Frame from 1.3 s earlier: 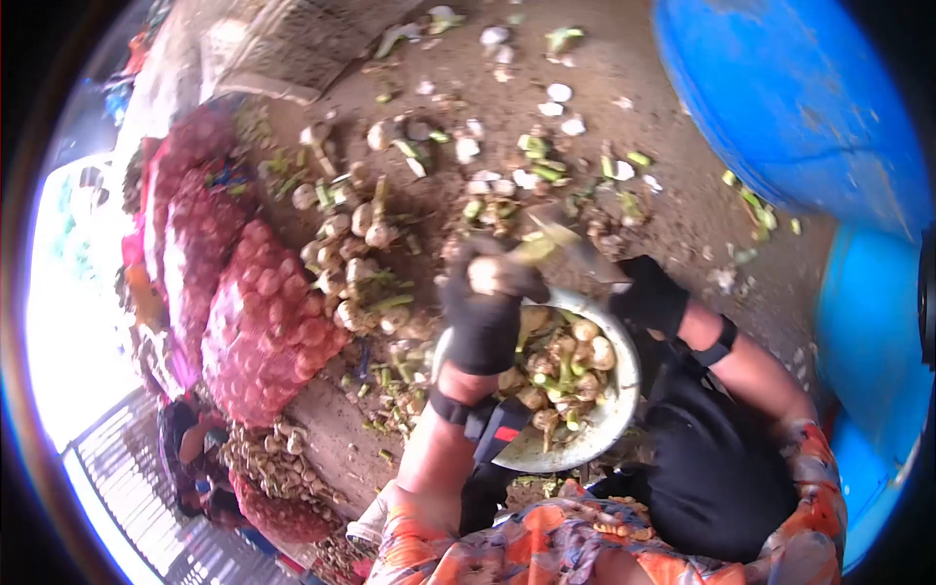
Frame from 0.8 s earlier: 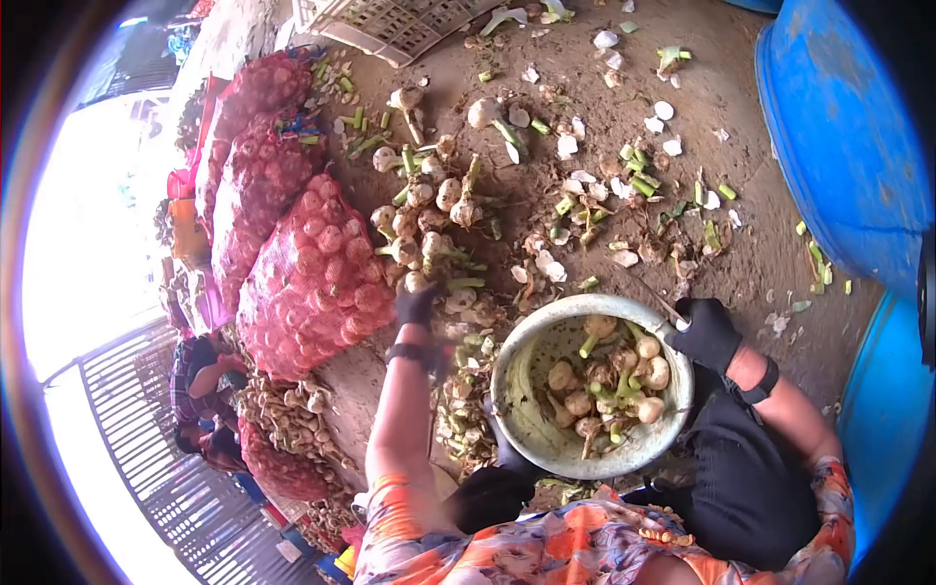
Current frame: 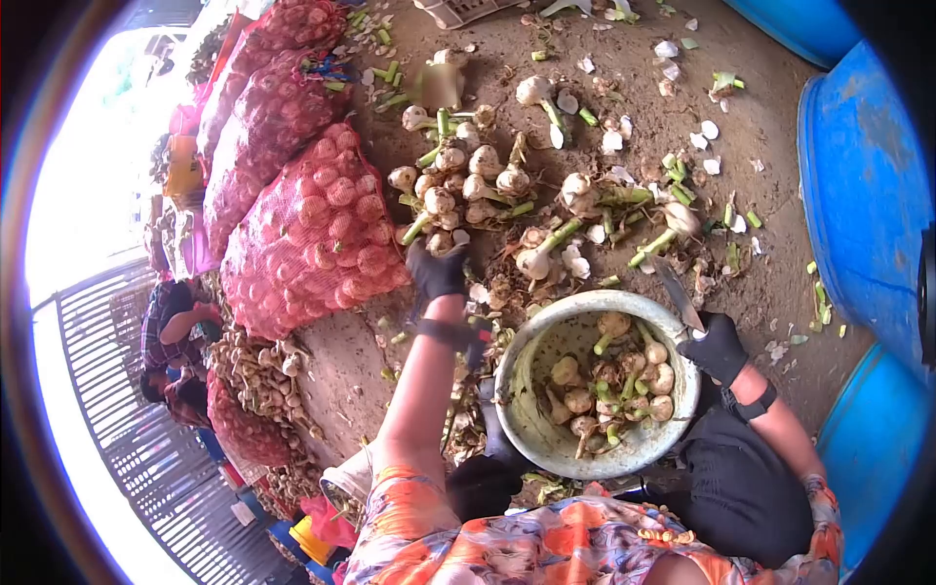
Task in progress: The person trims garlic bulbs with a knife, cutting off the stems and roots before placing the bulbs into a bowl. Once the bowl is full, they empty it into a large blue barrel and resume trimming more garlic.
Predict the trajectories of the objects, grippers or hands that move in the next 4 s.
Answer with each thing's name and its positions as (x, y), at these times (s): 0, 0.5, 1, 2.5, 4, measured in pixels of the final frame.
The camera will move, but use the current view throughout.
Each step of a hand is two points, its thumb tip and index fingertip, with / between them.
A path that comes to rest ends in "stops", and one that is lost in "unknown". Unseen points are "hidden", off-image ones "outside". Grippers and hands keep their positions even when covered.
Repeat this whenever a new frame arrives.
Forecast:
broad-bladed knife: (679, 297) (684, 317) (668, 322) (735, 264) (689, 337)
round garlic bulb with brown roots: (439, 243) (523, 223) (673, 281) (711, 315) hidden
white garlic bulb with long green stem: (535, 260) (535, 260) (535, 260) (535, 260) (689, 294)
left hand: (472, 240)/(434, 230) (549, 240)/(530, 211) (688, 329)/(680, 270) (722, 340)/(726, 304) (700, 330)/(696, 270)
right hand: (682, 344)/(686, 329) (681, 341)/(688, 324) (717, 326)/(728, 323) (742, 324)/(743, 312) (730, 343)/(735, 335)

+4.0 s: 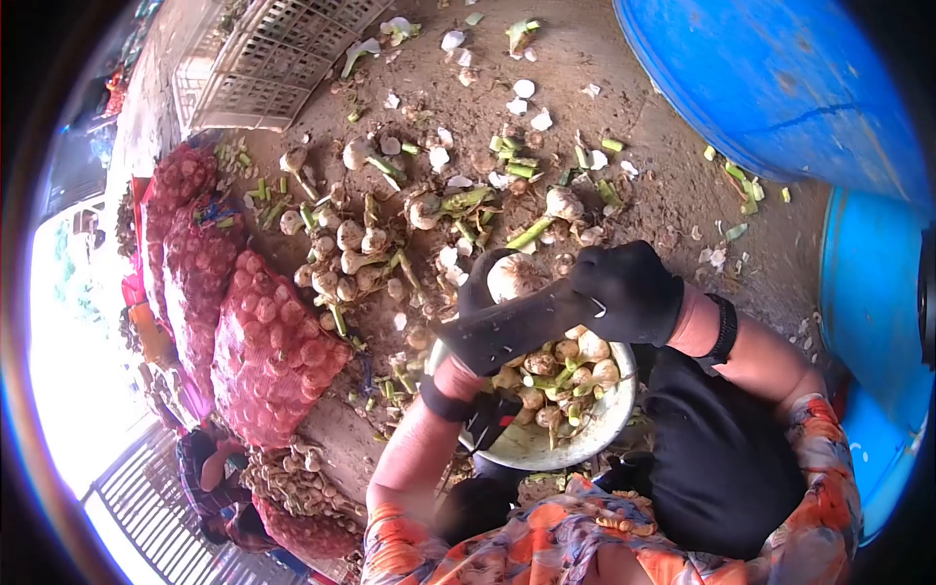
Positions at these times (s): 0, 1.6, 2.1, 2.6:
broad-bladed knife: (519, 323) (600, 238) (621, 206) (596, 223)
white garlic bulb with long green stem: (513, 278) (524, 266) (580, 340) (580, 340)
left hand: (543, 306)/(512, 251) (493, 268)/(511, 244) (571, 235)/(550, 184) (595, 224)/(574, 172)
right hand: (579, 305)/(577, 295) (606, 264)/(612, 257) (634, 256)/(632, 239) (636, 240)/(637, 231)

